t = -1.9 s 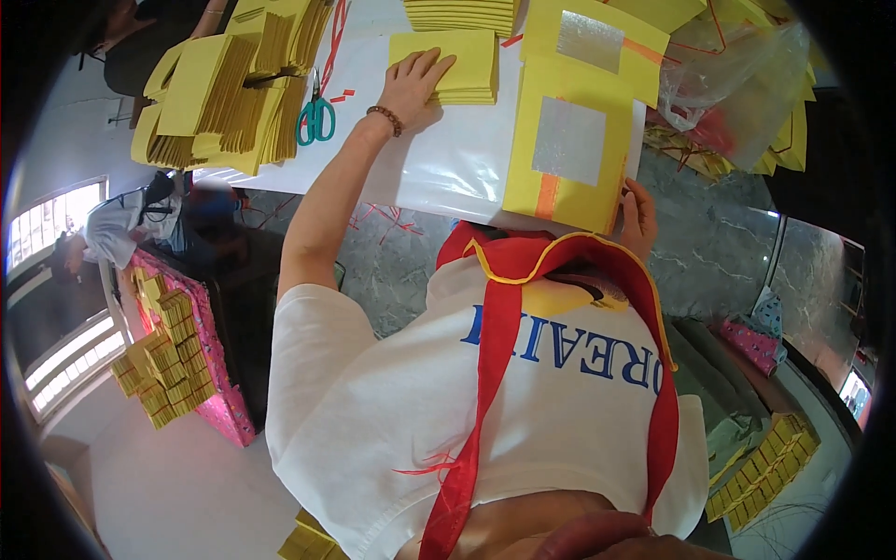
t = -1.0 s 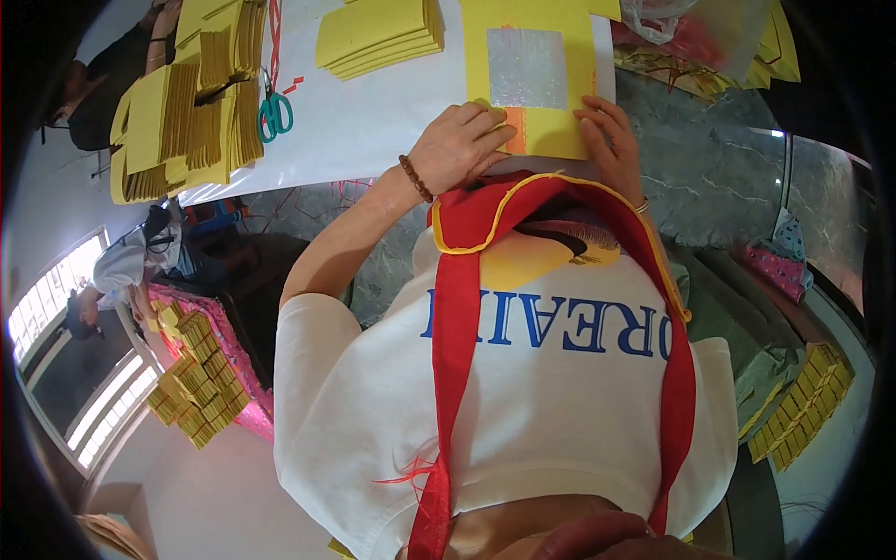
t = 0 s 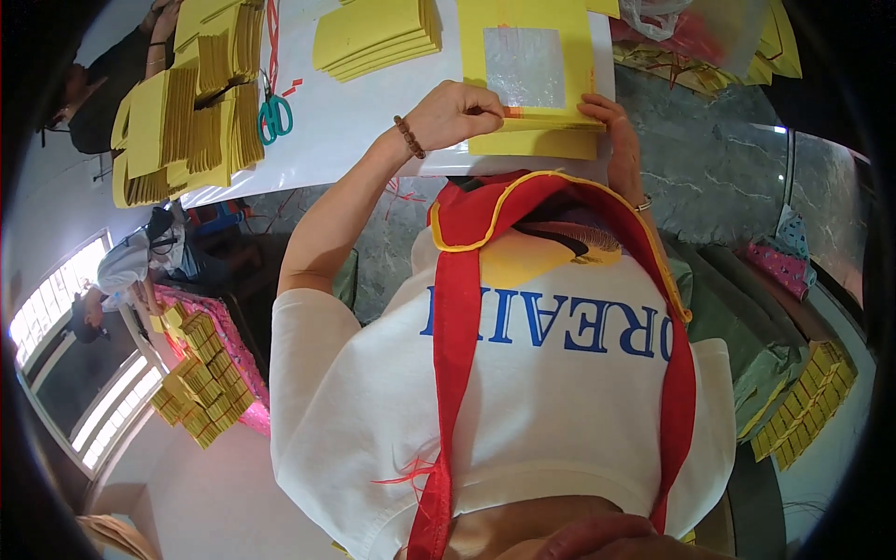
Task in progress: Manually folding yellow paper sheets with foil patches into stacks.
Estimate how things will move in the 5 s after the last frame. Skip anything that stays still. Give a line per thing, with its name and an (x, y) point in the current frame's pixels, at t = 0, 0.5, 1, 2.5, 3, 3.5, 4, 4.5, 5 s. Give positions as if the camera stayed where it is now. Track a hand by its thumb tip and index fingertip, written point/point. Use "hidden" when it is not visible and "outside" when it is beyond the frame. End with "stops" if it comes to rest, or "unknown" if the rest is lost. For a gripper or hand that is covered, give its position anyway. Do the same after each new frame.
left hand: (495, 122)/(496, 124) (496, 122)/(498, 126) (487, 134)/(504, 83) (485, 108)/(459, 53) (485, 98)/(460, 55) (554, 109)/(547, 58) (551, 113)/(550, 64) (528, 126)/(539, 89) (523, 102)/(543, 69)
right hand: (616, 116)/(581, 107) (612, 132)/(586, 107) (583, 129)/(583, 113) (568, 94)/(579, 65) (568, 87)/(577, 63) (565, 86)/(575, 61) (541, 129)/(560, 84) (556, 116)/(569, 76) (602, 69)/(604, 45)

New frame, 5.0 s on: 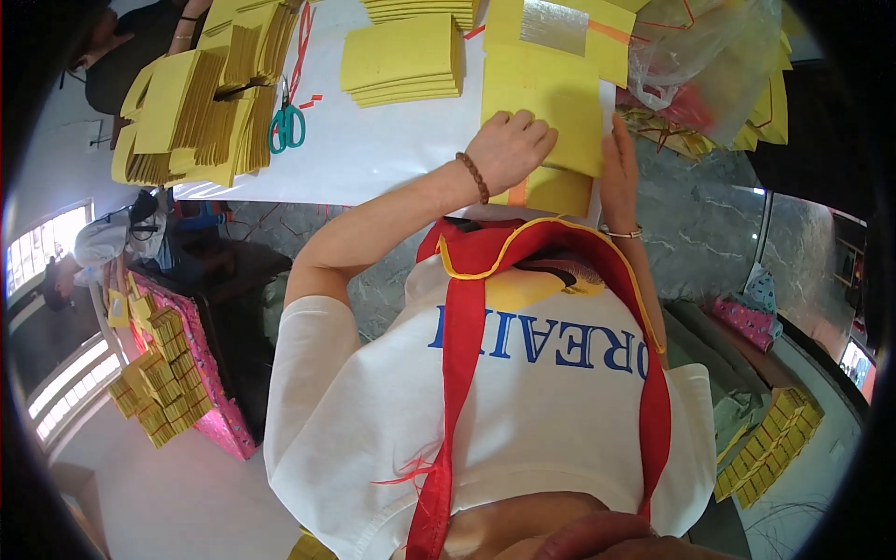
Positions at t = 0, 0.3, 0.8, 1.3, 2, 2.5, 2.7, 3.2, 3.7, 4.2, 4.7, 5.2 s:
yellow paper sheets with silver foil patch: (543, 129) (437, 43) (408, 51) (406, 54) (397, 54) stops
left hand: (527, 156)/(551, 129) (409, 64)/(440, 31) (382, 66)/(411, 43) (391, 95)/(413, 53) (496, 205)/(514, 170) (498, 173)/(495, 169) (497, 173)/(496, 170) (496, 163)/(495, 168) (496, 175)/(512, 140) (481, 148)/(514, 130) (489, 175)/(494, 162) (494, 136)/(482, 149)
right hand: (603, 135)/(608, 113) (616, 156)/(613, 136) (595, 162)/(596, 145) (589, 164)/(598, 144) (568, 175)/(572, 155) (611, 163)/(576, 154) unknown

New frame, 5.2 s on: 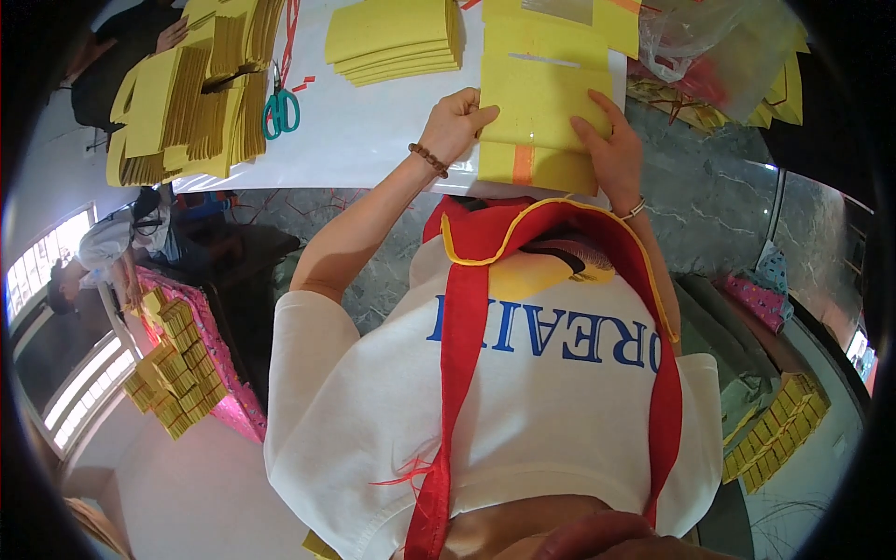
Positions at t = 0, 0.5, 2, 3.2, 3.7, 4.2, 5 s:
yellow paper sheets with silver foil patch: (543, 106) (542, 105) (543, 111) (521, 68) (389, 24) (392, 29) (390, 19)
left hand: (496, 110)/(484, 123) (493, 107)/(482, 100) (556, 151)/(560, 103) (523, 85)/(544, 62) (382, 49)/(400, 21) (406, 77)/(412, 34) (409, 51)/(405, 17)
right hand: (575, 121)/(590, 96) (574, 116)/(588, 92) (546, 159)/(571, 120) (661, 113)/(640, 95) (638, 150)/(618, 129) (644, 152)/(624, 132) (632, 143)/(615, 127)

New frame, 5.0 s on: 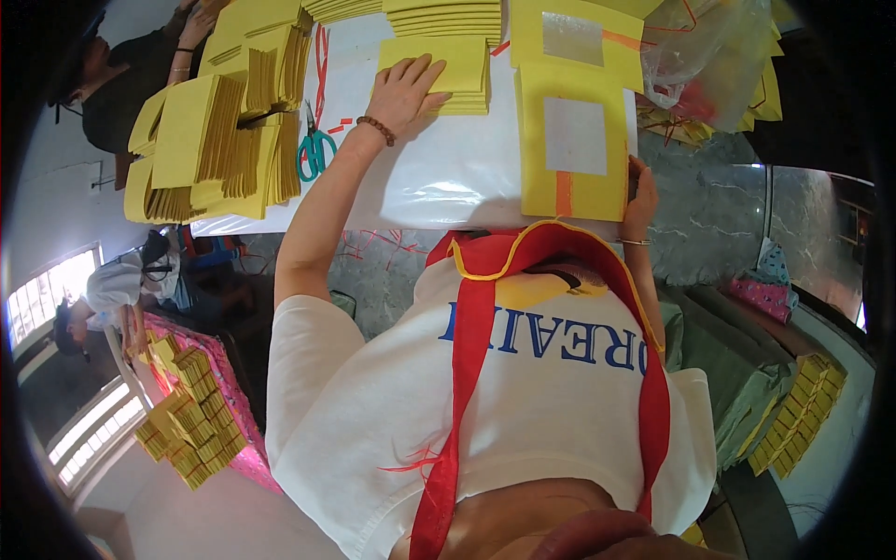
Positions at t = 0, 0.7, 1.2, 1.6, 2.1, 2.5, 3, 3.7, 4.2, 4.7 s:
left hand: (445, 96)/(440, 62) (532, 159)/(516, 123) (528, 153)/(513, 128) (536, 217)/(552, 192) (541, 195)/(537, 191) (535, 189)/(531, 188) (538, 172)/(535, 176) stops
right hand: (646, 170)/(628, 157) (643, 162)/(631, 147) (610, 170)/(616, 148) (602, 187)/(600, 174) (640, 173)/(605, 170) (638, 172)/(604, 171) (604, 190)/(603, 171) stops

